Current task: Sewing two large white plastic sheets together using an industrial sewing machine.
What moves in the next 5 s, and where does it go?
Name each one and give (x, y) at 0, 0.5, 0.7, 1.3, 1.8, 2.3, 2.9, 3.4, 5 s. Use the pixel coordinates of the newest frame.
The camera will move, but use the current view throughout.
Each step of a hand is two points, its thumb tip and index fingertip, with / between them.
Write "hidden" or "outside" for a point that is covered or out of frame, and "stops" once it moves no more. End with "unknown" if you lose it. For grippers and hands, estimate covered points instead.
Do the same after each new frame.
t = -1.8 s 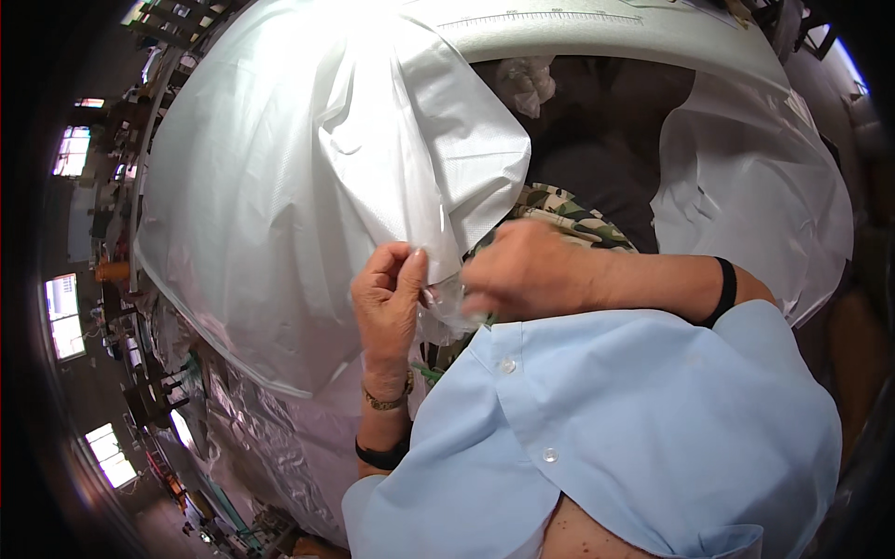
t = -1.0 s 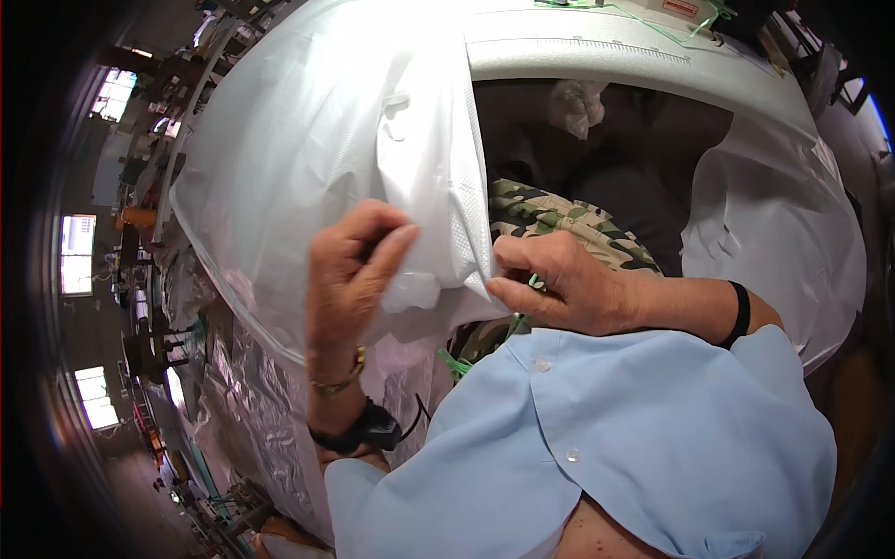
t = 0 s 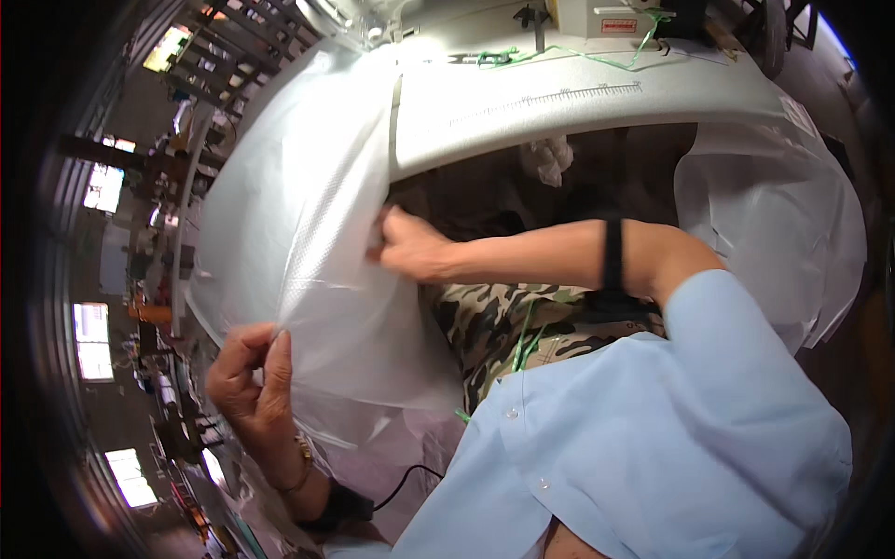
large white woven plastic sheet: (315, 231) (323, 245) (325, 265) (329, 275) (328, 280) (316, 268) (299, 232) (298, 223) (299, 187)
left hand: (288, 334)/(287, 333) (449, 351)/(444, 358) (454, 345)/(454, 343) (460, 352)/(458, 348) (451, 354)/(430, 332) (429, 342)/(411, 315) (409, 345)/(407, 327) (413, 350)/(413, 330) (406, 172)/(401, 164)
right hand: (359, 266)/(362, 248) (440, 328)/(430, 314) (466, 288)/(463, 279) (470, 333)/(471, 322) (458, 340)/(460, 329) (421, 324)/(428, 301) (413, 249)/(419, 216) (408, 181)/(403, 150) (400, 140)/(394, 100)

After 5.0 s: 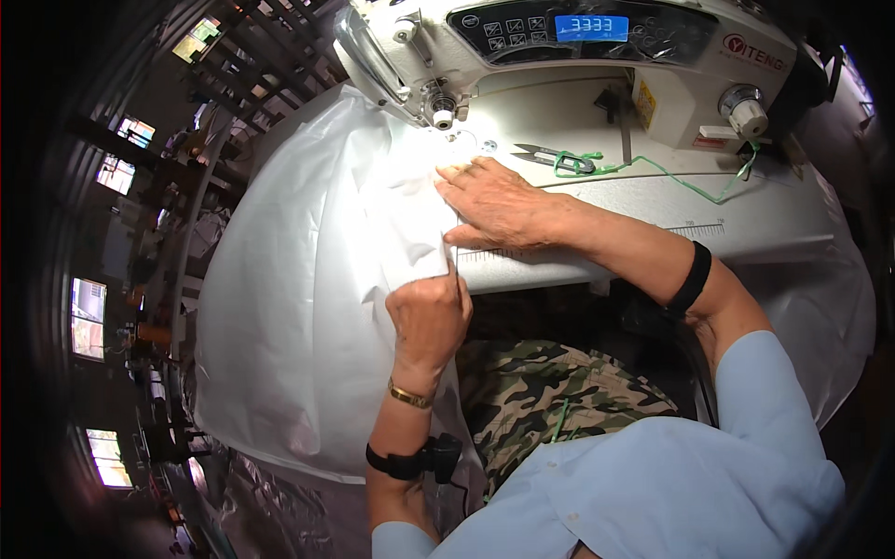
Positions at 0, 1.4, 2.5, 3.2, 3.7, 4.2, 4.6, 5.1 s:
large white woven plastic sheet: (329, 279) (319, 269) (310, 264) (311, 273) (308, 269) (304, 279) stops
left hand: (456, 279)/(450, 266) (454, 231)/(446, 236) (454, 212)/(449, 221) (447, 218)/(448, 207) (446, 189)/(441, 195) (442, 172)/(434, 180) (441, 171)/(434, 181) (444, 184)/(441, 189)
right hand: (450, 237)/(444, 183) (461, 239)/(469, 234) (473, 184)/(470, 174) (470, 182)/(463, 179) (469, 190)/(461, 175) (464, 173)/(470, 160) (447, 130)/(458, 126) (454, 125)/(461, 123)

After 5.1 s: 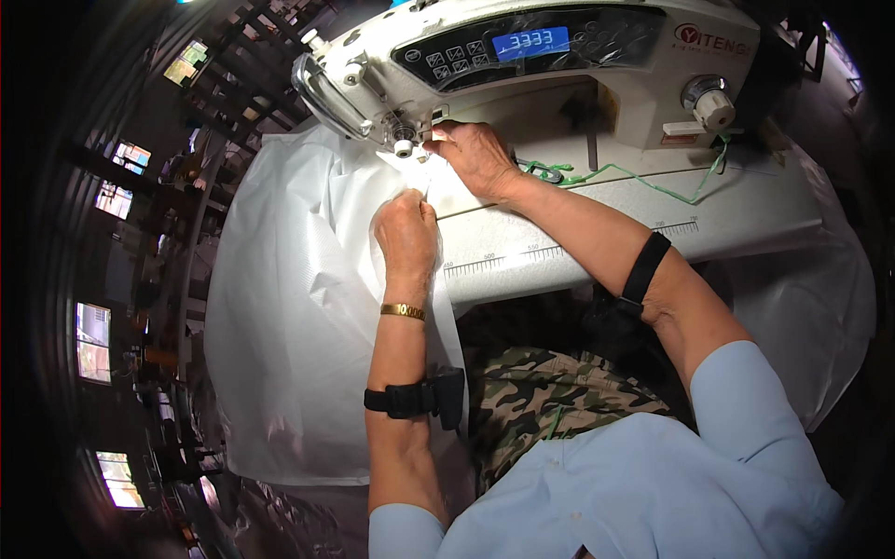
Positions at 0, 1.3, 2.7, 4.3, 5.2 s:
large white woven plastic sheet: (301, 300) (320, 360) (410, 411) (447, 382) (383, 370)
left hand: (422, 203)/(419, 208) (493, 373)/(473, 343) (468, 523)/(459, 502) (301, 470)/(293, 453) (503, 404)/(501, 401)
right hand: (427, 146)/(435, 143) (498, 302)/(482, 300) (702, 188)/(684, 146) (785, 161)/(788, 125) (365, 354)/(381, 344)

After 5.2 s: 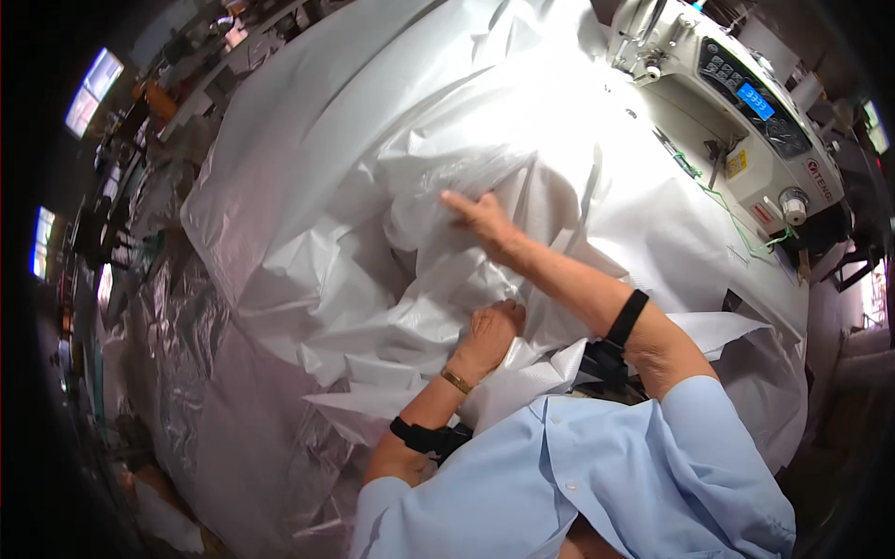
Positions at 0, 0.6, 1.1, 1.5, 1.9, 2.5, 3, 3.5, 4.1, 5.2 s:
large white woven plastic sheet: (420, 224) (404, 215) (381, 119) (410, 75) (399, 15) (379, 66) (383, 127) (402, 127) (461, 124) (495, 118)
clear plastic liner sheet: (454, 203) (453, 95) (543, 184) (461, 178) (404, 105) (460, 112) (464, 158) (464, 158) (448, 167) (448, 184)
left hand: (513, 322)/(513, 319) (470, 239)/(467, 220) (417, 261)/(412, 243) (325, 100)/(319, 86) (313, 75)/(307, 65) (418, 290)/(412, 269) (451, 308)/(449, 291) (298, 334)/(294, 331) (470, 255)/(467, 247) (390, 250)/(383, 262)
right hand: (444, 188)/(445, 196) (604, 136)/(530, 112) (566, 159)/(545, 137) (535, 150)/(507, 115) (493, 117)/(489, 87) (469, 111)/(464, 89) (593, 257)/(605, 242) (522, 307)/(515, 313) (568, 308)/(587, 312) (491, 260)/(487, 248)

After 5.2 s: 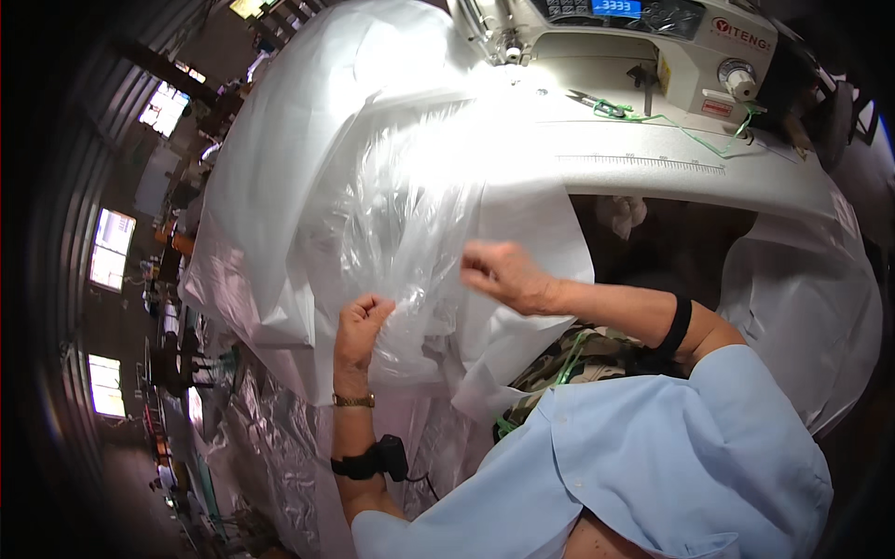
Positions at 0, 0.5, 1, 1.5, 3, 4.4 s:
large white woven plastic sheet: (343, 210) (343, 210) (343, 210) (343, 210) (384, 210) (370, 183)
clear plastic liner sheet: (406, 238) (407, 229) (414, 238) (432, 231) (438, 229) (418, 212)
left hand: (392, 301)/(391, 313) (361, 284)/(376, 292) (350, 275)/(352, 291) (335, 236)/(334, 240) (486, 262)/(489, 265) (477, 312)/(482, 309)
right hand: (466, 281)/(462, 272) (445, 223)/(444, 228) (496, 286)/(497, 304) (533, 301)/(529, 316) (554, 266)/(562, 267) (432, 301)/(424, 294)

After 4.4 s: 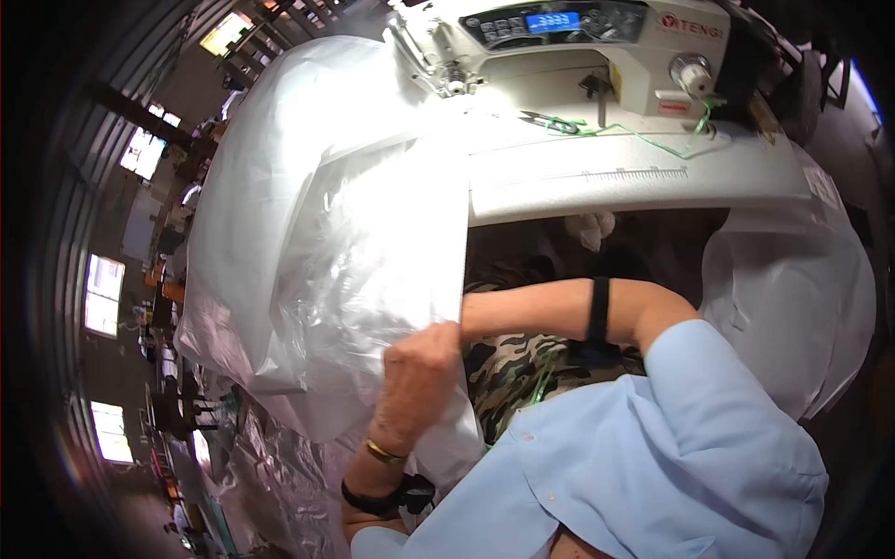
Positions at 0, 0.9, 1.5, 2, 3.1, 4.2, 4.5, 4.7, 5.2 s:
large white woven plastic sheet: (329, 238) (283, 276) (330, 195) (326, 169) (353, 223) (356, 276) stops
clear plastic liner sheet: (378, 259) (341, 274) (377, 232) (371, 194) (381, 204) (377, 256) stops
left hand: (446, 346)/(450, 344) (478, 357)/(476, 326) (487, 337)/(496, 319) (469, 256)/(474, 247) (437, 535)/(507, 493) outside/(524, 555) (543, 540)/(531, 536) (550, 531)/(527, 534) (564, 508)/(537, 510)
right hand: (408, 337)/(399, 331) (472, 172)/(468, 165) (468, 165)/(462, 157) (464, 180)/(451, 146) (465, 157)/(455, 139) stops

